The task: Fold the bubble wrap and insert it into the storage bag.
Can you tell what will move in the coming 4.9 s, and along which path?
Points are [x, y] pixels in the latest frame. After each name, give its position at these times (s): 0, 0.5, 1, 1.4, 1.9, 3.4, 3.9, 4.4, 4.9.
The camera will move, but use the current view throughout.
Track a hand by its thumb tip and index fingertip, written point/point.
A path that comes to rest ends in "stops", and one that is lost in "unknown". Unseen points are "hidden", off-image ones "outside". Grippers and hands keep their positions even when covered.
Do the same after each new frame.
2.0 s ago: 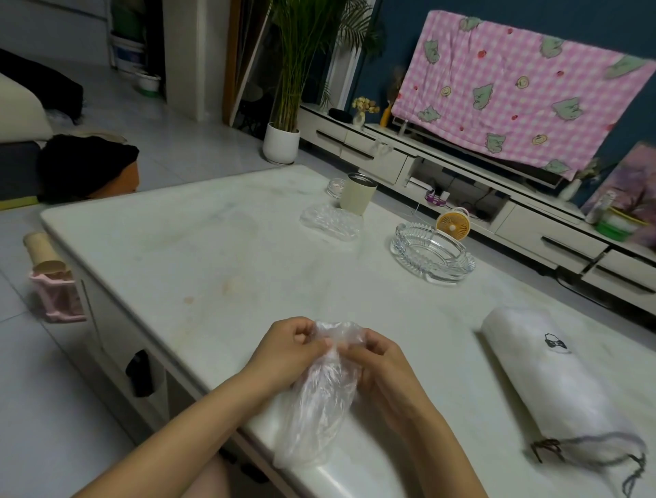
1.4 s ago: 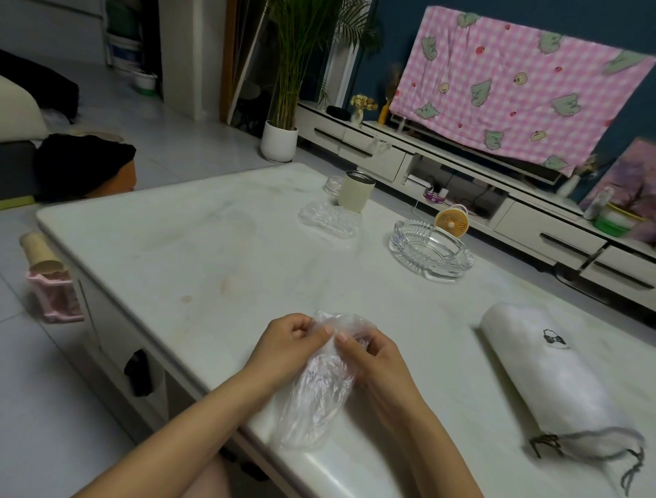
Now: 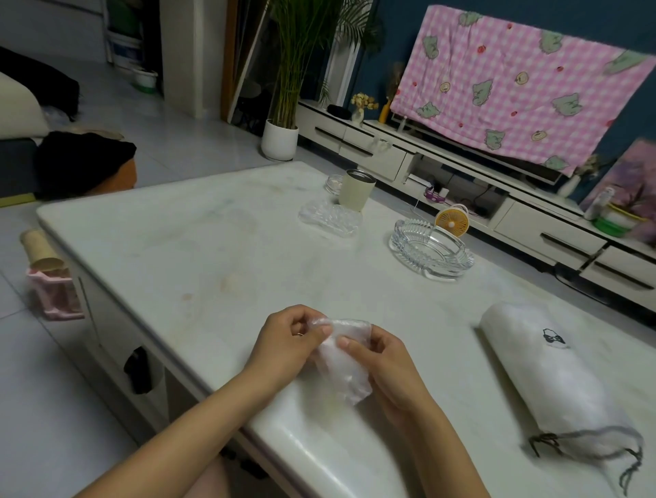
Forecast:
clear crinkled plastic wrap: [342, 357] [344, 352] [340, 359] [339, 342] [337, 348] [446, 395] [590, 427] outside hidden
frosted drawstring storage bag: [557, 380] [557, 380] [557, 380] [557, 380] [557, 380] [557, 380] [557, 380] [557, 380] [531, 355]
left hand: [327, 326]/[329, 325] [335, 346]/[337, 343] [335, 341]/[344, 347] [329, 330]/[330, 328] [335, 329]/[347, 339] [436, 372]/[427, 377] [575, 421]/[582, 434] outside/[625, 390] [640, 414]/[635, 384]
right hand: [339, 341]/[335, 331] [347, 344]/[342, 327] [354, 357]/[347, 358] [332, 342]/[322, 330] [337, 350]/[344, 347] [453, 401]/[446, 393] [591, 431]/[622, 416] outside [628, 412]/outside

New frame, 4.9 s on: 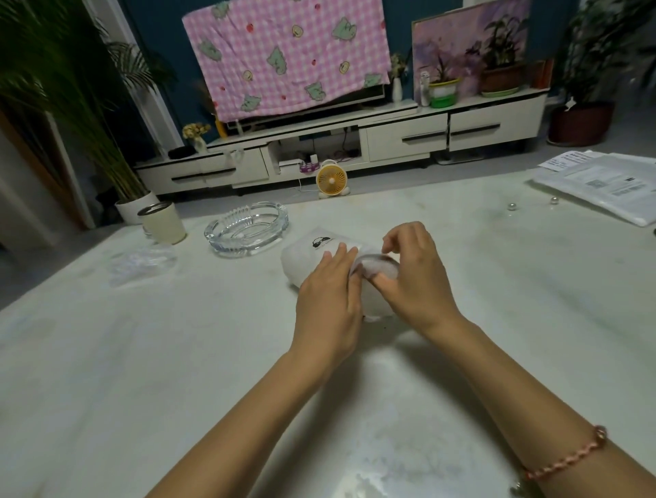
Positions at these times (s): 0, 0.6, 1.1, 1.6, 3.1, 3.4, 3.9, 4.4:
clear crinkled plastic wrap: [141, 264] [141, 264] [141, 264] [141, 264] [112, 401] [97, 372] [142, 440] [143, 419]
frosted drawstring storage bag: [333, 262] [332, 256] [379, 253] stops
left hand: [356, 262]/[357, 238] [340, 330]/[337, 280] [166, 344]/[154, 318] [97, 339]/[93, 335] [85, 393]/[100, 377] [45, 363]/[54, 357] [107, 369]/[113, 378] [150, 419]/[116, 385]
right hand: [361, 264]/[381, 251] [365, 274]/[367, 267] [219, 329]/[199, 319] [127, 284]/[129, 268] [70, 374]/[144, 316] [126, 345]/[121, 336] [220, 351]/[181, 366] [148, 424]/[192, 350]

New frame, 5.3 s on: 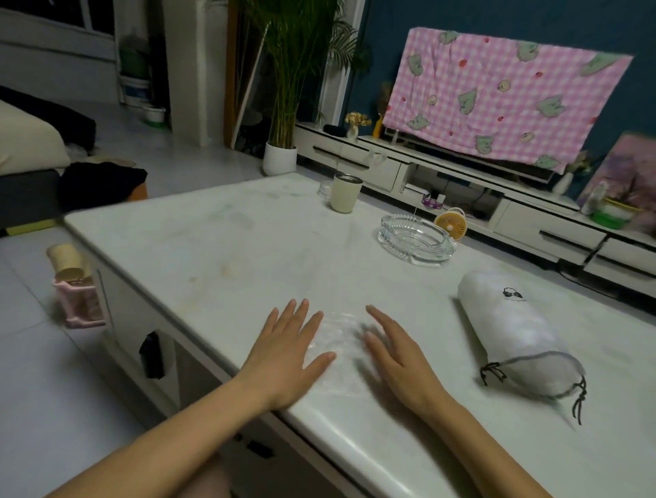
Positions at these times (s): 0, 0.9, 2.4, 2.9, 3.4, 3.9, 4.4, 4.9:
clear crinkled plastic wrap: [338, 351] [343, 329] [358, 366] [345, 371] [346, 360] [338, 346] [342, 353] [345, 347]
left hand: [337, 355]/[324, 301] [313, 297]/[303, 326] [350, 288]/[346, 306] [345, 316]/[351, 320] [345, 323]/[347, 323] [340, 320]/[344, 322] [334, 291]/[349, 324] [340, 305]/[342, 313]
right hand: [361, 334]/[361, 306] [370, 319]/[382, 341] [355, 321]/[353, 328] [362, 335]/[357, 329] [359, 303]/[354, 306] [343, 322]/[341, 309] [354, 334]/[352, 330] [348, 311]/[347, 315]

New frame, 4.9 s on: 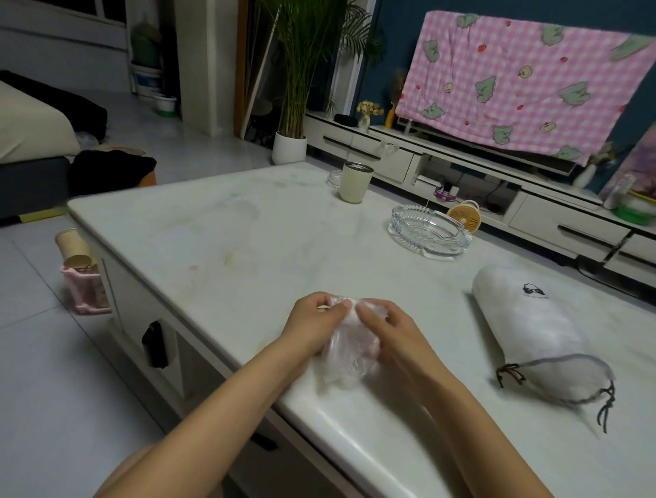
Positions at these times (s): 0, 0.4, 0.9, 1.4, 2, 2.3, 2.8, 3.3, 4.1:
clear crinkled plastic wrap: [351, 344] [355, 330] [361, 333] [364, 328] [355, 314] [361, 316] [356, 319] [366, 326] [393, 305]
left hand: [347, 299]/[348, 307] [351, 311]/[350, 308] [348, 319]/[357, 317] [345, 314]/[364, 321] [349, 302]/[349, 304] [356, 313]/[368, 315] [349, 315]/[352, 318] [355, 298]/[364, 301] [390, 306]/[394, 318]
right hand: [355, 306]/[353, 310] [364, 312]/[365, 312] [373, 334]/[361, 319] [368, 322]/[366, 322] [360, 307]/[346, 307] [363, 327]/[366, 316] [360, 331]/[358, 333] [365, 326]/[370, 325] [405, 284]/[388, 297]

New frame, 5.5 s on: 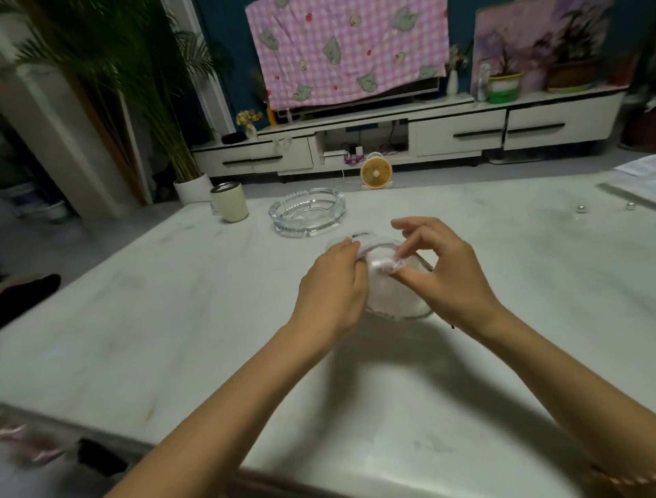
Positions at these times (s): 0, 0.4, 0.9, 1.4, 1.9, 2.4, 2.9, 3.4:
frosted drawstring storage bag: [384, 285] [287, 293] [212, 338] [200, 313] [154, 289] [154, 293] [167, 292] [210, 294]
left hand: [357, 250]/[370, 244] [225, 246]/[225, 286] [154, 315]/[180, 303] [143, 293]/[129, 334] [59, 253]/[50, 286] outside outside [195, 354]/[206, 358]
right hand: [381, 266]/[394, 257] [232, 256]/[240, 239] [161, 329]/[161, 301] [221, 286]/[224, 296] [177, 226]/[178, 249] [252, 197]/[244, 207] [283, 179]/[276, 196] [270, 293]/[261, 304]

